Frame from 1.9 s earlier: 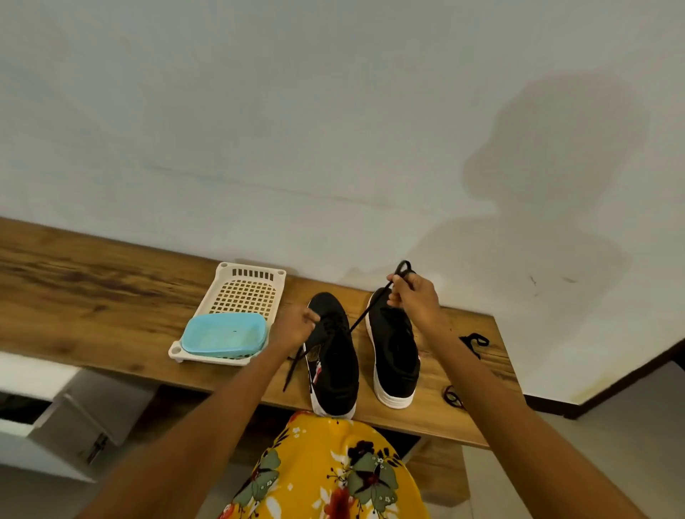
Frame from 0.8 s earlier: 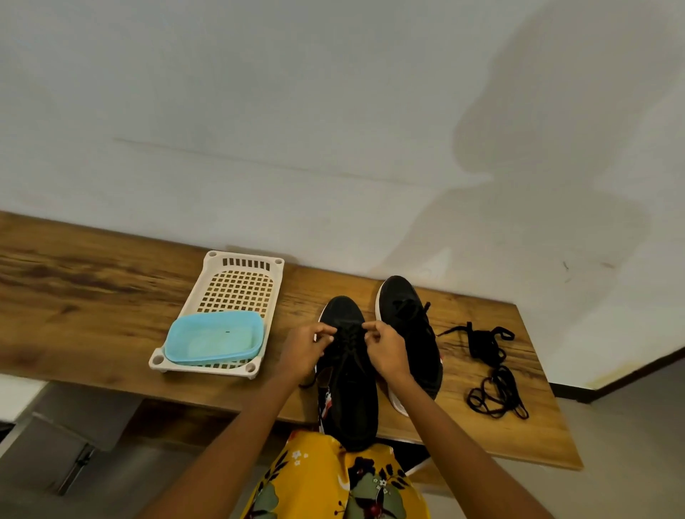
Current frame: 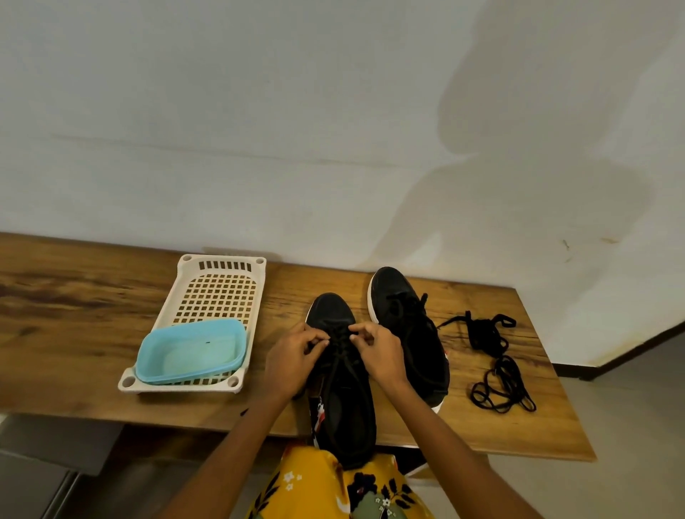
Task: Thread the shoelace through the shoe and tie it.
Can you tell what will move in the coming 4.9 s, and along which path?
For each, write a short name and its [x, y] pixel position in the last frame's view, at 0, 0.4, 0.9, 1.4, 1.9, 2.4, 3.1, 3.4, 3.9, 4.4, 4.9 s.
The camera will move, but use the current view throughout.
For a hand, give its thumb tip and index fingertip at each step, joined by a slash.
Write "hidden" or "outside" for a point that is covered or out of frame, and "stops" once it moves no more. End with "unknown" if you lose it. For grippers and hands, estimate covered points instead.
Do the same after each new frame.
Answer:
left hand: [326, 339]/[330, 336] [311, 336]/[315, 339] [319, 340]/[323, 324] [314, 339]/[332, 324] [317, 343]/[320, 326] [323, 337]/[325, 336] [328, 347]/[330, 344] [319, 351]/[327, 355] [316, 350]/[325, 346] [325, 358]/[319, 338] [326, 363]/[320, 341]
right hand: [353, 334]/[350, 326] [351, 337]/[347, 331] [346, 340]/[342, 337] [350, 335]/[352, 337] [350, 338]/[347, 335] [355, 343]/[353, 327] [351, 345]/[352, 337] [352, 345]/[351, 336] [350, 355]/[341, 346] [350, 353]/[344, 342] [355, 357]/[347, 346]

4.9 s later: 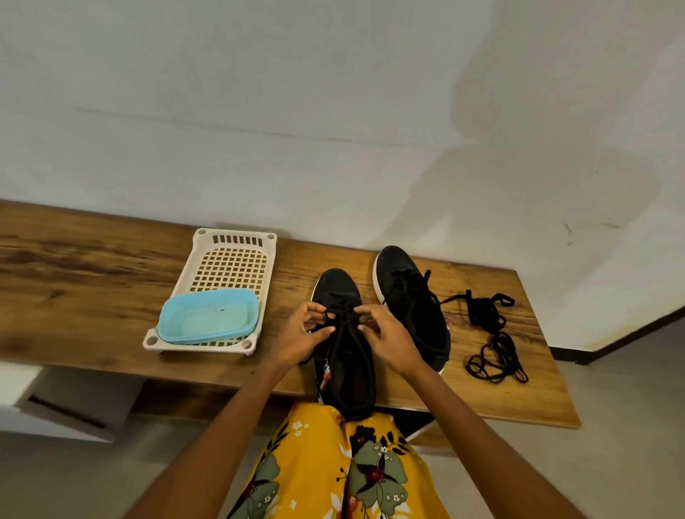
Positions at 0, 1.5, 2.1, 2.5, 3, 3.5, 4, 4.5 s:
black shoelace: [341, 315] [341, 317] [344, 318] [346, 320] [348, 321] [338, 326] [339, 329] [364, 291]
left hand: [333, 330]/[328, 310] [329, 312]/[335, 310] [327, 310]/[334, 310] [327, 313]/[333, 311] [332, 329]/[339, 320] [304, 320]/[314, 318] [294, 320]/[300, 324] [356, 266]/[354, 262]
right hand: [360, 325]/[352, 315] [356, 327]/[359, 326] [362, 322]/[359, 326] [368, 323]/[372, 333] [362, 324]/[368, 338] [361, 335]/[361, 344] [365, 329]/[366, 339] [373, 222]/[374, 254]

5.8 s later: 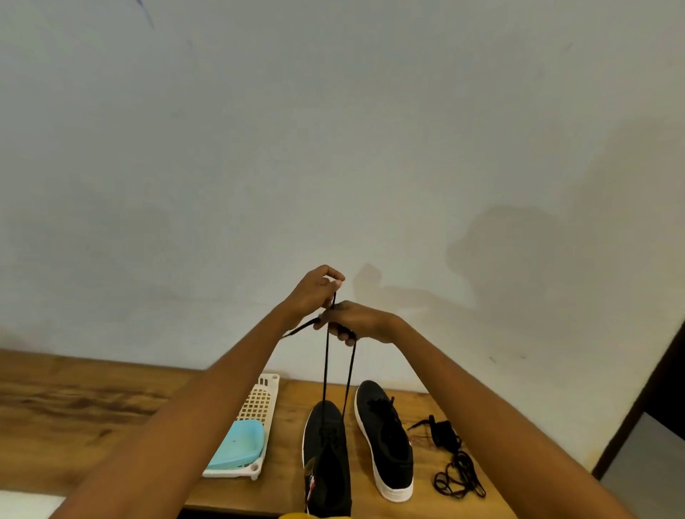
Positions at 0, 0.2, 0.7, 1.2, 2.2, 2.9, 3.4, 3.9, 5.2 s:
black shoelace: [331, 340] [342, 331] [349, 342] [342, 375] [319, 412] [332, 433] [332, 435] [329, 444] [337, 366]
left hand: [337, 278]/[342, 281] [326, 276]/[341, 296] [346, 338]/[358, 330] [273, 349]/[274, 343] [291, 372]/[291, 384] [320, 432]/[308, 439] [317, 425]/[293, 418] [326, 452]/[327, 431] [343, 347]/[347, 356]
right hand: [317, 314]/[319, 332] [335, 311]/[341, 334] [354, 327]/[354, 323] [416, 366]/[412, 362] [355, 388]/[362, 404] [343, 437]/[347, 438] [361, 395]/[374, 412] [331, 456]/[335, 436] [370, 318]/[351, 320]

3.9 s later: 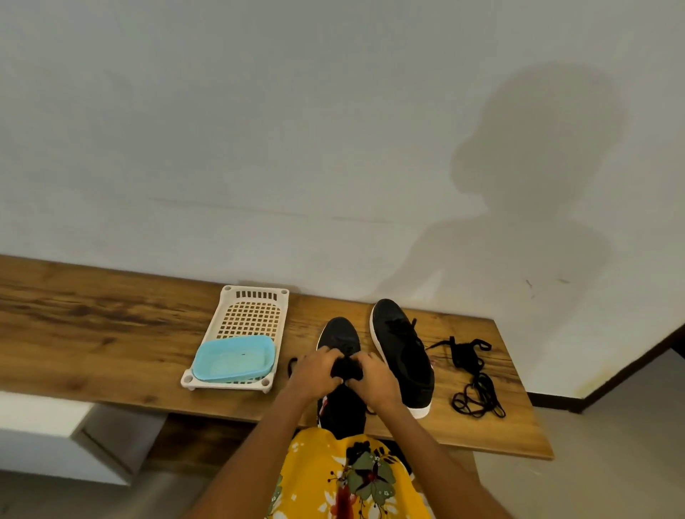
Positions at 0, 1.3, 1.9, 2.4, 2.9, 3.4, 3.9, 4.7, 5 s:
black shoelace: [345, 366] [359, 290] [363, 307] [364, 285] [369, 272] [366, 306] [349, 313] [357, 360] [354, 359]
left hand: [341, 374]/[343, 352] [369, 267]/[373, 277] [358, 239]/[360, 238] [366, 209]/[378, 238] [352, 252]/[358, 260] [341, 296]/[331, 293] [337, 294]/[351, 305] [343, 364]/[336, 356] [351, 361]/[347, 357]
right hand: [347, 378]/[352, 358] [406, 232]/[379, 234] [372, 260]/[369, 275] [363, 263]/[365, 285] [378, 261]/[367, 254] [444, 270]/[437, 273] [358, 326]/[360, 318] [375, 355]/[387, 345] [356, 369]/[357, 354]

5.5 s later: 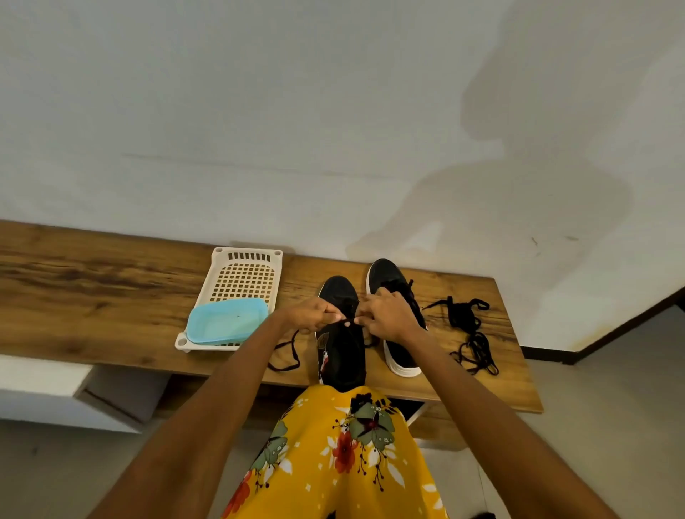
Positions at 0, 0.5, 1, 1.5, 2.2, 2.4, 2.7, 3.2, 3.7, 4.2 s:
black shoelace: [348, 322] [370, 313] [355, 317] [351, 323] [349, 315] [349, 317] [348, 317] [355, 325] stops
left hand: [339, 315]/[345, 320] [348, 325]/[346, 320] [346, 321]/[347, 322] [344, 322]/[345, 322] [347, 314]/[348, 317] [344, 314]/[347, 322] [344, 322]/[348, 312] [346, 329]/[353, 330] [340, 330]/[351, 332] [326, 323]/[345, 324]
right hand: [355, 315]/[355, 314] [428, 260]/[421, 274] [366, 320]/[364, 312] [365, 315]/[363, 322] [352, 317]/[349, 308] [350, 322]/[354, 306] [354, 327]/[351, 313] [361, 323]/[361, 322] [374, 326]/[374, 335] [378, 320]/[377, 331]

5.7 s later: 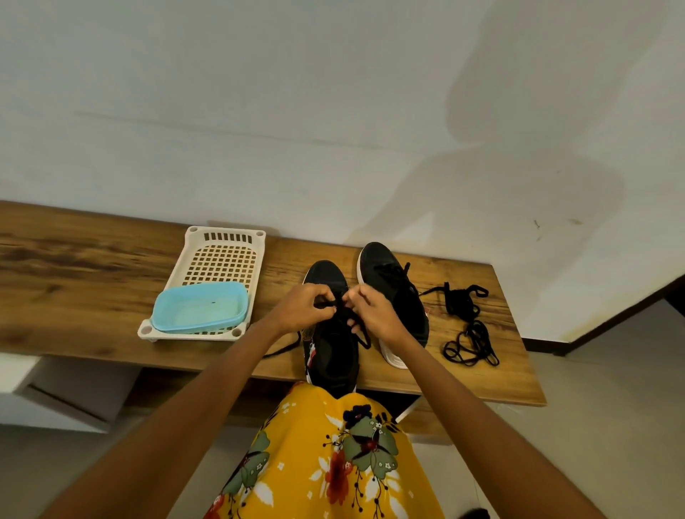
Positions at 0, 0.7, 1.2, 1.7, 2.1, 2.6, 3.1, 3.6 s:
right hand: [351, 292]/[345, 300] [339, 299]/[335, 308] [348, 292]/[345, 292] [347, 311]/[356, 326] [345, 313]/[340, 317] [352, 327]/[361, 340] [350, 305]/[342, 300] [342, 308]/[344, 306]

